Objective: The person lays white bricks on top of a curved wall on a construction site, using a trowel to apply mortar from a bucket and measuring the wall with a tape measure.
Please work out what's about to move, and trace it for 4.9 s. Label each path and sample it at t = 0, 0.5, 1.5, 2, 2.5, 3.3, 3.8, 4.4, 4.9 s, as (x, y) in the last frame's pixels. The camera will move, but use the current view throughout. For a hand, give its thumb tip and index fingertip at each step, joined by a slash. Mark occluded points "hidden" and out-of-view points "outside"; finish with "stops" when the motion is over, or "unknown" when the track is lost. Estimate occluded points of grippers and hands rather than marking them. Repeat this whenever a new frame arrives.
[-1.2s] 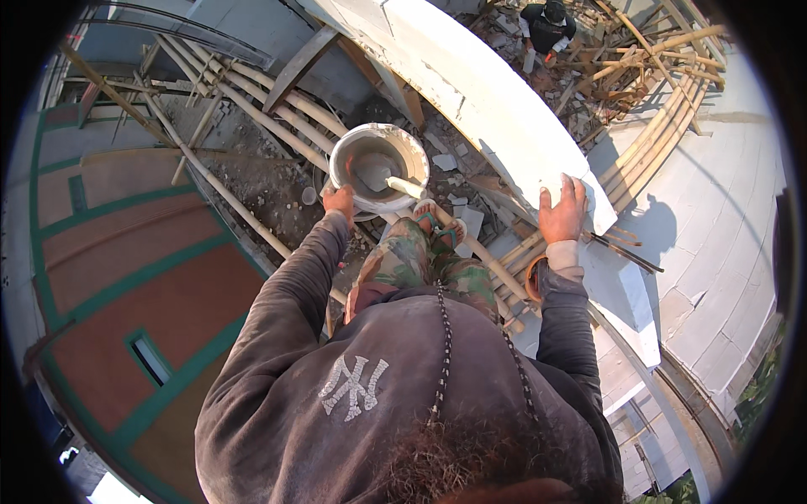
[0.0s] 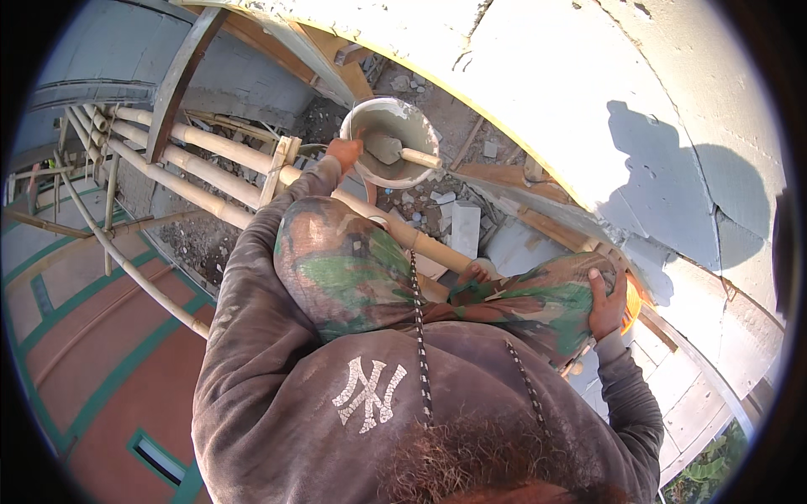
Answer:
white mortar bucket with trowel: (390, 142) (391, 146) (389, 149) (392, 149) (400, 152) (402, 153) (413, 155) (425, 148) (424, 117)
left hand: (356, 150)/(358, 149) (377, 153)/(375, 153) (377, 160)/(372, 156) (377, 159)/(371, 157) (386, 164)/(387, 163) (387, 168)/(384, 169) (398, 170)/(397, 171) (429, 161)/(400, 151) (398, 150)/(399, 142)
right hand: (595, 272)/(611, 257) (607, 290)/(617, 275) (609, 285)/(620, 273) (611, 283)/(620, 272) (611, 289)/(620, 279) (612, 293)/(620, 281) (611, 311)/(619, 301) (610, 317)/(618, 310) (615, 309)/(621, 303)

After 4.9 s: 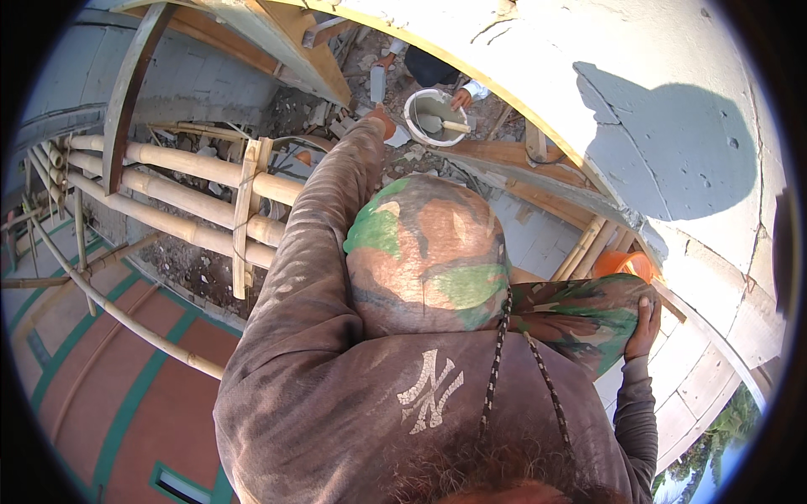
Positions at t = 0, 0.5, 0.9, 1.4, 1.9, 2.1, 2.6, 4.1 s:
white brick: (377, 86) (351, 113) (351, 114) (354, 120) (376, 163) (399, 464) hidden hidden
left hand: (381, 134)/(380, 125) (367, 143)/(345, 146) (385, 151)/(336, 150) (379, 151)/(354, 157) (356, 145)/(363, 150) (336, 166)/(351, 168) (281, 377)/(312, 310) unknown
right hand: (649, 294)/(650, 283) (650, 291)/(651, 278) (650, 300)/(650, 287) (648, 301)/(650, 287) (641, 277)/(644, 260) (637, 293)/(642, 270) (625, 341)/(630, 315) unknown

